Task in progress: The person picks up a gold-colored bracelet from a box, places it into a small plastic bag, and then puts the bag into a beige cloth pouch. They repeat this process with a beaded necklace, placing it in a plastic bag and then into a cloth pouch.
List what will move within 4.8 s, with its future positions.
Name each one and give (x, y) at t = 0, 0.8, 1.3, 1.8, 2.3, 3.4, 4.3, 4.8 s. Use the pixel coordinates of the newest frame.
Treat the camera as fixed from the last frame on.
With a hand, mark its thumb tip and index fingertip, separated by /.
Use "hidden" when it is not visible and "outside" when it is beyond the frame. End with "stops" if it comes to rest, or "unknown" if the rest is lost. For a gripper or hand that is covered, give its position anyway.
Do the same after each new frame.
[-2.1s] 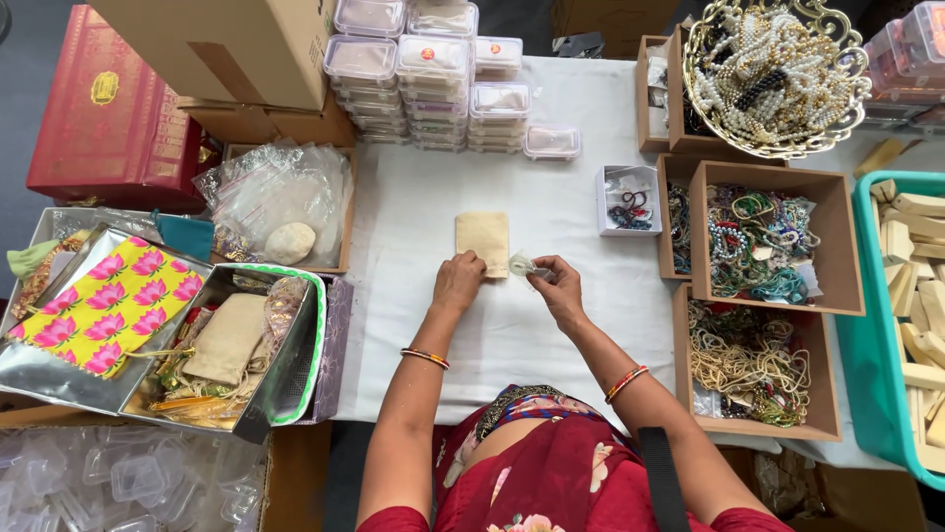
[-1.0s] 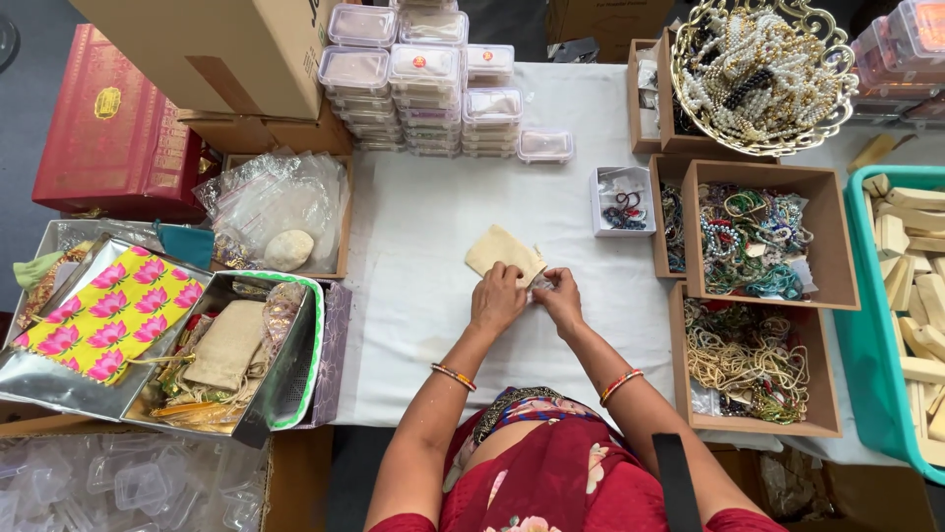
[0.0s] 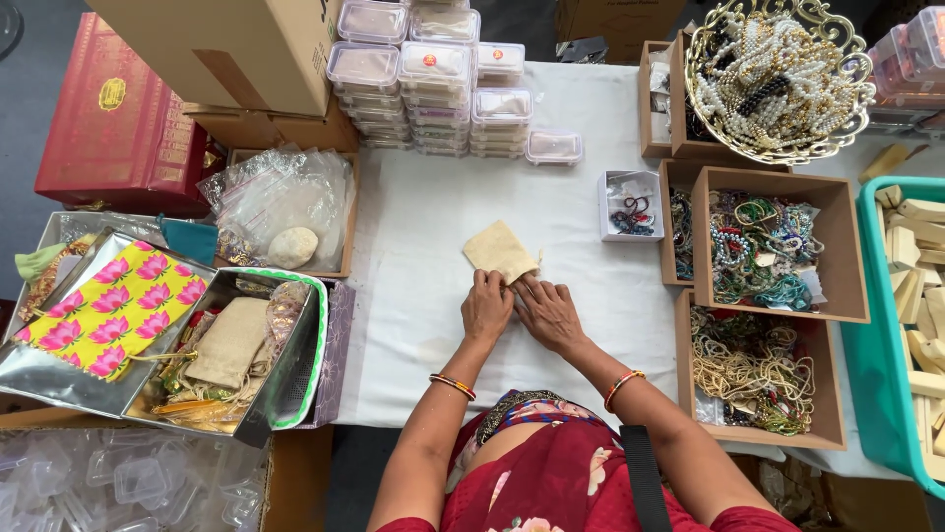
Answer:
beige cloth drawstring pouch: (499, 251) (495, 254) (485, 261) (512, 301) (513, 261) (514, 268) stops
left hand: (508, 290)/(500, 283) (501, 294)/(498, 288) (480, 293)/(476, 289) (475, 263)/(478, 267) (469, 298)/(478, 280) (489, 293)/(487, 290) (500, 329)/(500, 327) (481, 294)/(475, 288)
right hand: (517, 311)/(516, 280) (502, 303)/(503, 273) (494, 325)/(491, 300) (517, 288)/(512, 280) (547, 308)/(541, 286) (546, 285)/(544, 280) (561, 287)/(555, 267) (551, 297)/(552, 296)

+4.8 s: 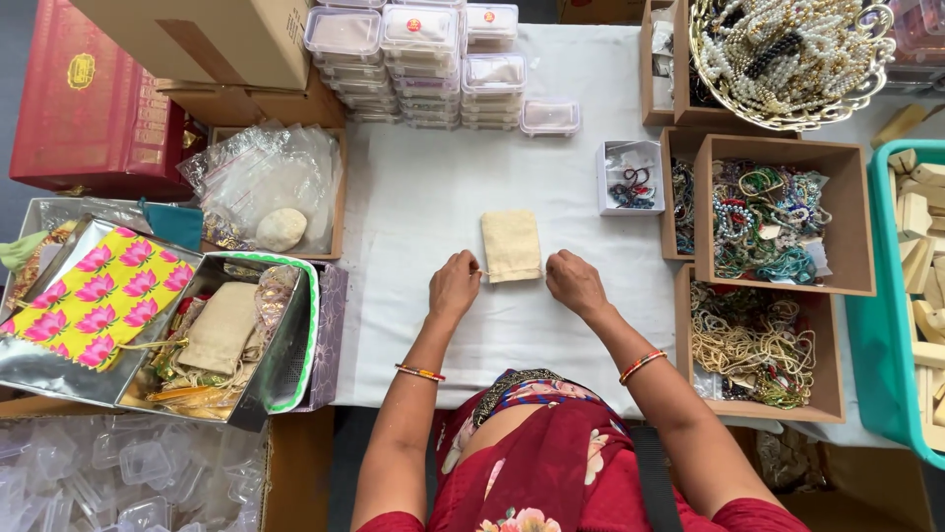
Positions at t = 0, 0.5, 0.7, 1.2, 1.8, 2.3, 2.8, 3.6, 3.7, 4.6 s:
beige cloth drawstring pouch: (511, 245) (511, 239) (510, 236) (508, 230) (518, 199) (515, 250) (518, 254) (518, 255) (518, 256) (522, 265)
left hand: (478, 272)/(471, 266) (508, 272)/(500, 268) (512, 281)/(503, 265) (501, 257)/(499, 248) (496, 225)/(496, 218) (508, 282)/(504, 274) (506, 241)/(495, 244) (506, 250)/(507, 245) (508, 251)/(510, 246) (516, 258)/(512, 250)
right hand: (551, 273)/(552, 272) (528, 263)/(528, 260) (521, 285)/(521, 260) (521, 252)/(521, 244) (525, 233)/(523, 225) (530, 276)/(527, 270) (530, 249)/(529, 236) (533, 256)/(522, 234) (533, 256)/(526, 230) (532, 254)/(534, 216)

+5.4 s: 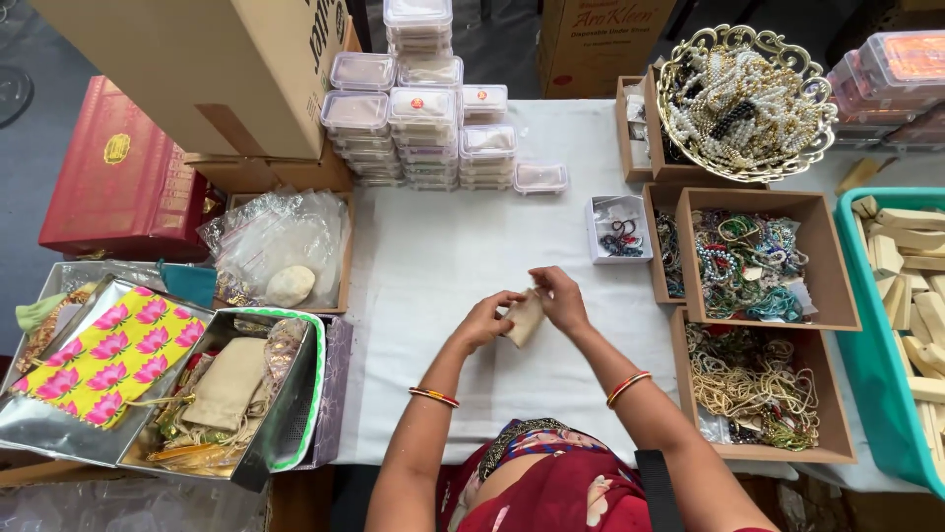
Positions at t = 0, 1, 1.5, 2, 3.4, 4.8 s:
right hand: (527, 296)/(525, 278) (515, 333)/(520, 289) (521, 379)/(513, 328) (521, 320)/(533, 280) (523, 323)/(531, 284) (532, 327)/(543, 317)

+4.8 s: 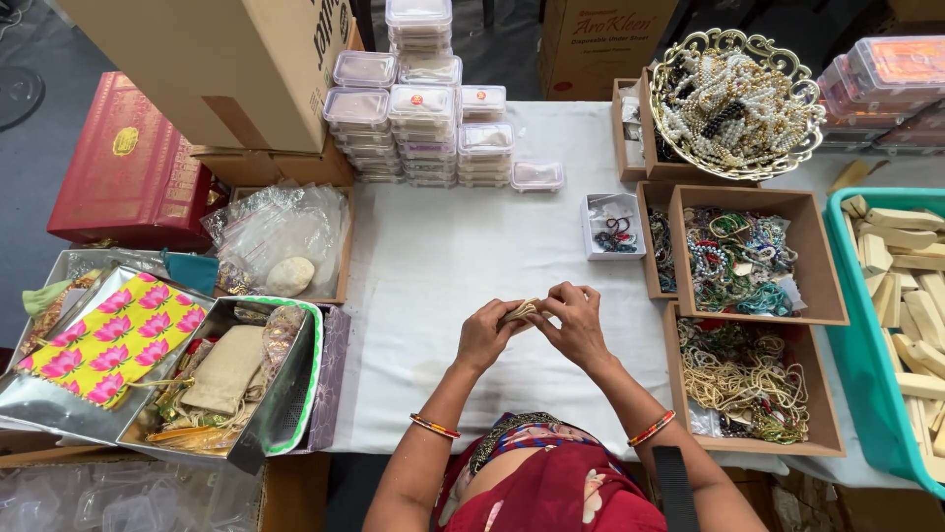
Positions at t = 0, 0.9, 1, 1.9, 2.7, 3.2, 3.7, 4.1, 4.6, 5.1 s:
beige cloth drawstring pouch: (523, 312) (535, 314) (536, 315) (527, 310) (523, 310) (521, 319) (520, 319) (556, 302) (552, 284) (501, 300)
left hand: (520, 320)/(521, 304) (530, 320)/(535, 298) (528, 319)/(535, 296) (517, 306)/(514, 307) (132, 452)/(65, 486) unknown
right hand: (530, 318)/(541, 308) (535, 323)/(540, 315) (536, 325)/(538, 317) (541, 300)/(542, 292) (528, 293)/(529, 292) (527, 307)/(530, 303) (528, 306)/(531, 304) (567, 294)/(563, 296) (565, 287)/(564, 287) (517, 302)/(514, 286)

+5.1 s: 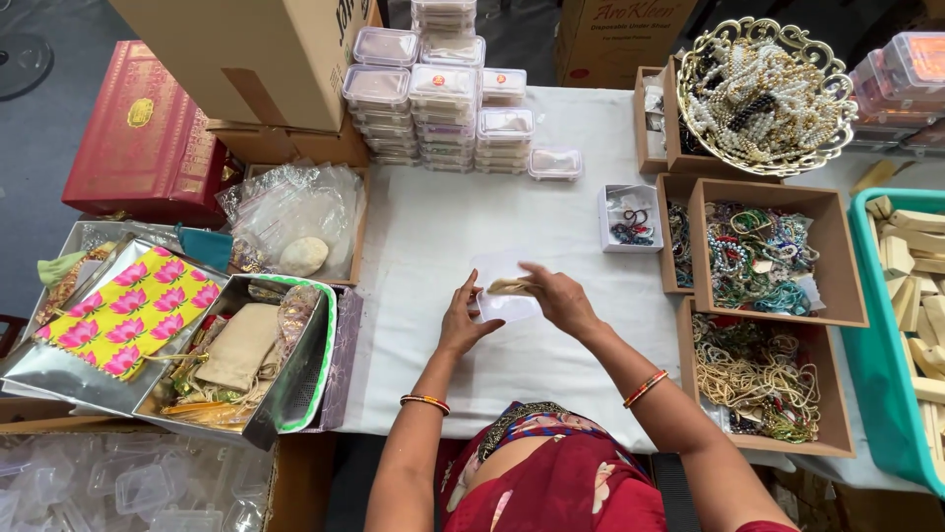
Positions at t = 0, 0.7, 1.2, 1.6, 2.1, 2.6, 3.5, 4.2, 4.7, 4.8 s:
clear plastic lidded container: (506, 300) (508, 292) (509, 291) (513, 302) (508, 306) (511, 305) (513, 121) stops
left hand: (503, 322)/(475, 270) (498, 328)/(487, 307) (508, 320)/(494, 314) (506, 321)/(491, 300) (499, 331)/(491, 300) (502, 330)/(494, 296) (501, 318)/(489, 285) (486, 313)/(479, 285) (483, 317)/(476, 294) (483, 318)/(476, 294)
right hand: (526, 289)/(524, 273) (519, 319)/(510, 309) (517, 325)/(521, 307) (527, 322)/(534, 298) (521, 329)/(529, 305) (529, 319)/(531, 294) (521, 148)/(531, 118) (776, 271)/(786, 266) (722, 275)/(724, 269) (728, 281)/(729, 270)

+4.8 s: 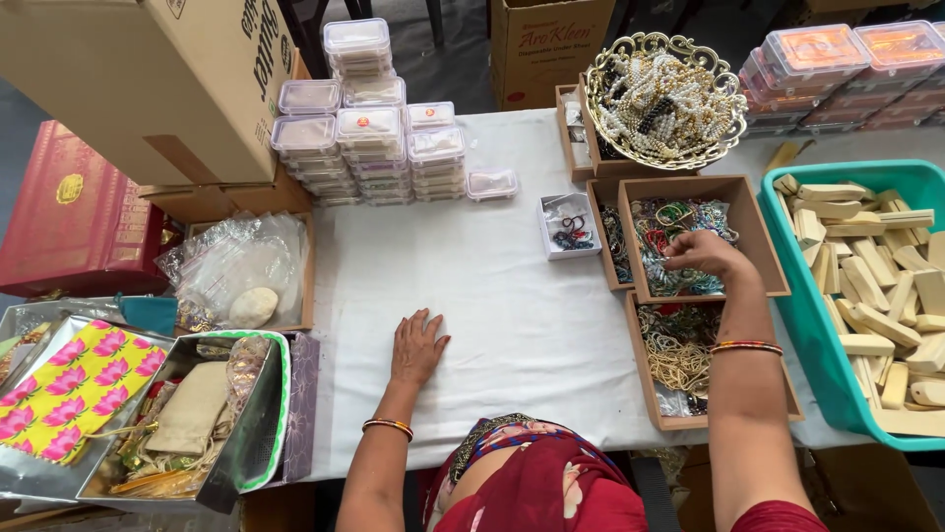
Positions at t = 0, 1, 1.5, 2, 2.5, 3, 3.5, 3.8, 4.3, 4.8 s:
purple beaded necklace: hidden (727, 183) (521, 244) (487, 304) (490, 302) (488, 310) (493, 310) (491, 327) (498, 324) (473, 320)
left hand: (448, 336)/(438, 314) (452, 333)/(442, 312) (509, 296)/(486, 255) (397, 341)/(379, 317) (389, 331)/(394, 322) (433, 334)/(399, 307) (396, 323)/(394, 323) (394, 329)/(384, 327) (406, 336)/(401, 329) (368, 328)/(367, 336)
right hand: (668, 265)/(669, 255) (737, 145)/(742, 145) (585, 198)/(587, 203) (563, 321)/(574, 297) (548, 305)/(563, 276) (522, 321)/(527, 287) (588, 295)/(588, 295) (585, 306)/(584, 300) (555, 324)/(556, 303) (572, 314)/(570, 314)

